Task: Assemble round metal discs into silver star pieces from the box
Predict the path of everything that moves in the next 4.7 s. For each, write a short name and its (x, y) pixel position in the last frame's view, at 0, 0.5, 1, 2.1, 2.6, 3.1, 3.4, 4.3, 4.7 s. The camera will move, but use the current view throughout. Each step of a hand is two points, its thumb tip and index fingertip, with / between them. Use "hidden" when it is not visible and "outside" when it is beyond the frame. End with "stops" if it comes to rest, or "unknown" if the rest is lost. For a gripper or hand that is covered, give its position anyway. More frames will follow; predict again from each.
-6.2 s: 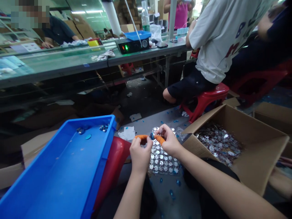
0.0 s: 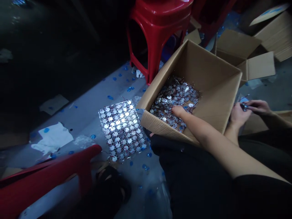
right hand: (171, 113)/(172, 110) (174, 104)/(177, 102) (200, 92)/(196, 90) unknown

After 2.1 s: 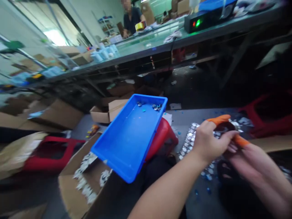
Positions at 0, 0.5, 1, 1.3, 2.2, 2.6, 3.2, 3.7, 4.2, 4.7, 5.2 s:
round metal disc: hidden (220, 126) (213, 138) (216, 140) (153, 143) (137, 143) stops
silver star piece with wires: hidden (224, 128) (215, 137) (221, 139) (227, 128) (209, 135) (203, 139) (205, 139) (198, 149) (202, 161) (204, 161)
small white adhesive pad: hidden hidden hidden hidden hidden hidden hidden hidden (105, 165) (224, 191) (220, 170)
left hand: (236, 133)/(228, 117) (223, 134)/(219, 121) (218, 144)/(225, 129) (218, 146)/(223, 125) (138, 142)/(138, 131) (107, 158)/(111, 150) (104, 172)/(104, 170) (105, 169)/(103, 170) (109, 171)/(105, 165) (219, 198)/(223, 196) (215, 176)/(218, 168)
right hand: (225, 132)/(232, 137) (224, 139)/(222, 125) (222, 144)/(213, 130) (228, 148)/(214, 129) (243, 134)/(221, 121) (219, 140)/(204, 127) (214, 146)/(198, 131) (216, 147)/(201, 131) (211, 155)/(194, 140) (213, 173)/(194, 150) (215, 175)/(197, 150)

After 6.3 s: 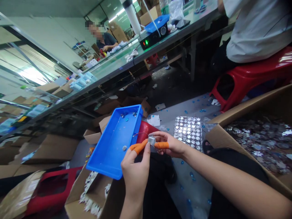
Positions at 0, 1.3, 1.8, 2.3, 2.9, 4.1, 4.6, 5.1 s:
round metal disc: (125, 148) (125, 148) (125, 148) (123, 149) hidden (149, 145) (150, 141) (154, 142)
left hand: (149, 146)/(146, 142) (147, 147)/(145, 140) (146, 153)/(143, 140) (125, 149)/(124, 144) (121, 142)/(116, 137) (148, 150)/(149, 138) (148, 146)/(149, 138) (151, 145)/(151, 139)

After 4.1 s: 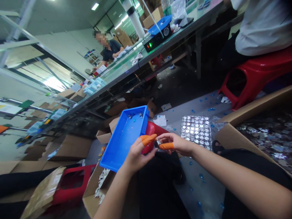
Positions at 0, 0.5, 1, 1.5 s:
round metal disc: (156, 144) (157, 140) (161, 141) (171, 135)
silver star piece with wires: (159, 143) (159, 140) (162, 141) (173, 135)
left hand: (155, 148)/(156, 137) (155, 145)/(156, 137) (158, 144)/(157, 138) (167, 137)/(169, 131)
right hand: (160, 148)/(155, 140) (160, 146)/(154, 137) (162, 146)/(157, 137) (171, 140)/(167, 133)

